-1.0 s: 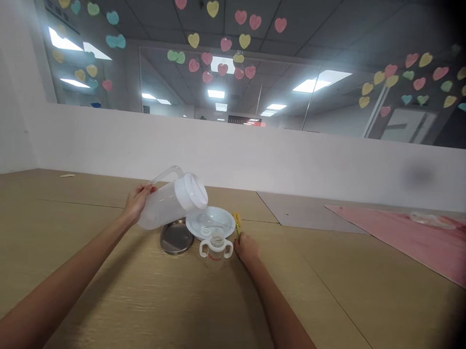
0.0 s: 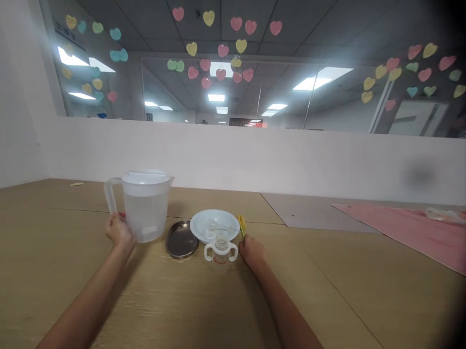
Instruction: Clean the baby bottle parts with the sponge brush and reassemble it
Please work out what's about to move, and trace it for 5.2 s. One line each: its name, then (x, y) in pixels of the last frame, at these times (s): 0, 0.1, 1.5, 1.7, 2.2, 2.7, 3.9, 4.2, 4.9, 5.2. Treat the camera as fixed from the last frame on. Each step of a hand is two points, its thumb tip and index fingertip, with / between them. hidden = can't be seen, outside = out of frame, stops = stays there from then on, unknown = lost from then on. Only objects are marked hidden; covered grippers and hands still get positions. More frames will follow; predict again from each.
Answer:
yellow sponge brush with green handle: (242, 230) (243, 230) (245, 226) (245, 226) (244, 227) (232, 212) (237, 210) (221, 213) stops
bottle straw with disc and weighted ball: (221, 227) (221, 227) hidden hidden hidden (223, 218) (215, 211) (213, 204) (209, 188) (209, 183)
left hand: (116, 213)/(123, 218) (116, 217)/(122, 220) (204, 226)/(209, 224) (211, 217)/(211, 217) (221, 227)/(219, 227) (222, 221)/(220, 222) (209, 215)/(211, 216) (201, 212)/(203, 213) (207, 190)/(210, 192) (208, 186)/(210, 189)

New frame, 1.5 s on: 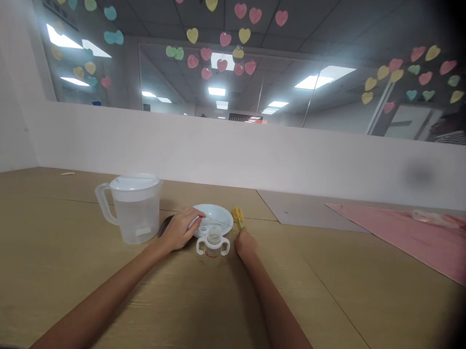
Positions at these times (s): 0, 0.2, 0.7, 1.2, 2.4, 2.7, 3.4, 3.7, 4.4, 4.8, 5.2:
yellow sponge brush with green handle: (240, 221) (239, 221) (238, 222) (227, 207) (232, 205) (216, 208) (222, 207) (219, 207) (224, 172) (223, 189) (225, 190)
bottle straw with disc and weighted ball: hidden hidden hidden (218, 212) (210, 205) (208, 198) (203, 182) (204, 177) (189, 177) (185, 179) (176, 212)
left hand: (198, 220)/(203, 218) (206, 211)/(206, 211) (216, 221)/(213, 221) (217, 216)/(214, 217) (203, 209)/(205, 210) (196, 206)/(198, 207) (203, 184)/(205, 185) (203, 180)/(205, 183) (196, 177)/(195, 179) (186, 179)/(186, 182) (177, 212)/(175, 215)

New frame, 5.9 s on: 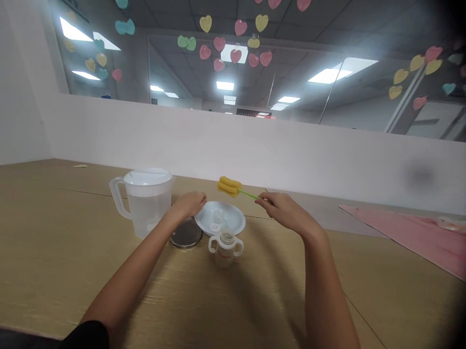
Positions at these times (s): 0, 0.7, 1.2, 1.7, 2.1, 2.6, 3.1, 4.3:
yellow sponge brush with green handle: (240, 191) (241, 189) (240, 191) (242, 188) (240, 191) (234, 200) (227, 214) (212, 216)
clear bottle cap: (218, 217) (218, 217) (223, 218) (220, 217) (225, 214) (207, 213) (200, 222) (195, 219)
left hand: (207, 202)/(205, 203) (217, 217)/(218, 215) (224, 223)/(225, 217) (219, 216)/(220, 210) (223, 221)/(226, 212) (209, 217)/(207, 202) (203, 227)/(200, 212) (196, 224)/(195, 209)
right hand: (259, 198)/(264, 211) (260, 197)/(262, 209) (259, 198)/(265, 210) (260, 196)/(263, 209) (258, 198)/(259, 209) (253, 204)/(250, 211) (248, 218)/(245, 223) (230, 219)/(226, 219)

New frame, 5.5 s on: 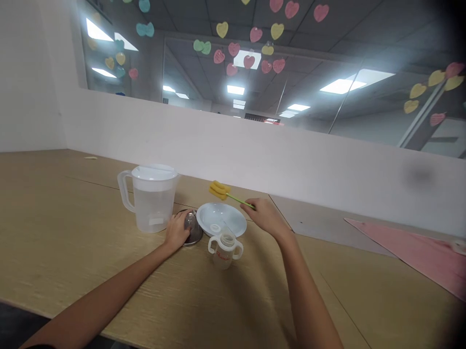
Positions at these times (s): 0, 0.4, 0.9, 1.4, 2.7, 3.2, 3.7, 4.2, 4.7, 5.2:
yellow sponge brush with green handle: (229, 195) (221, 205) (218, 209) (222, 207) (223, 200) (210, 188) (212, 189) (216, 201) (227, 196) (226, 197)
clear silicone nipple: hidden hidden hidden (232, 220) (229, 219) (209, 217) (197, 213) (191, 212) (187, 215) (192, 229)
left hand: (189, 225)/(193, 210) (190, 225)/(194, 217) (191, 224)/(196, 221) (192, 225)/(196, 223) (192, 224)/(197, 222) (206, 232)/(201, 210) (195, 217)/(192, 209) (190, 214)/(187, 209) (192, 215)/(185, 209) (193, 232)/(195, 228)
right hand: (242, 203)/(245, 214) (229, 221)/(231, 222) (229, 224)/(230, 223) (234, 221)/(235, 221) (230, 215)/(234, 219) (216, 207)/(219, 212) (223, 199)/(222, 211) (228, 207)/(233, 213) (239, 202)/(246, 213) (238, 202)/(245, 214)

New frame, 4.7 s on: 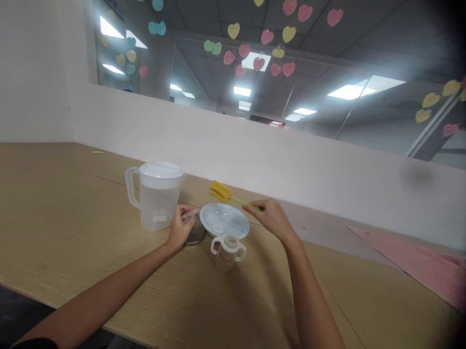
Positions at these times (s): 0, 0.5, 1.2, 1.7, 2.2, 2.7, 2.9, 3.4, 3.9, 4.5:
yellow sponge brush with green handle: (232, 198) (231, 199) (211, 211) (215, 212) (227, 192) (212, 192) (215, 193) (228, 202) (222, 208) (231, 201)
clear silicone nipple: (190, 214) (195, 228) hidden hidden hidden hidden hidden hidden hidden hidden
white bottle collar ring: (218, 230) (218, 230) (218, 230) (220, 228) (226, 217) (207, 224) (203, 217) (198, 211) (199, 211) (191, 212)
left hand: (195, 215)/(189, 209) (196, 231)/(197, 227) (199, 224)/(200, 226) (199, 226)/(201, 227) (202, 225)/(205, 221) (209, 232)/(206, 214) (206, 223)/(199, 211) (203, 219)/(192, 206) (204, 220)/(193, 205) (195, 216)/(190, 206)
right hand: (244, 204)/(250, 215) (243, 204)/(249, 216) (219, 228)/(225, 224) (223, 229)/(226, 225) (234, 214)/(233, 214) (214, 216)/(218, 220) (224, 204)/(228, 218) (235, 212)/(246, 223) (233, 217)/(241, 223) (244, 209)/(256, 223)

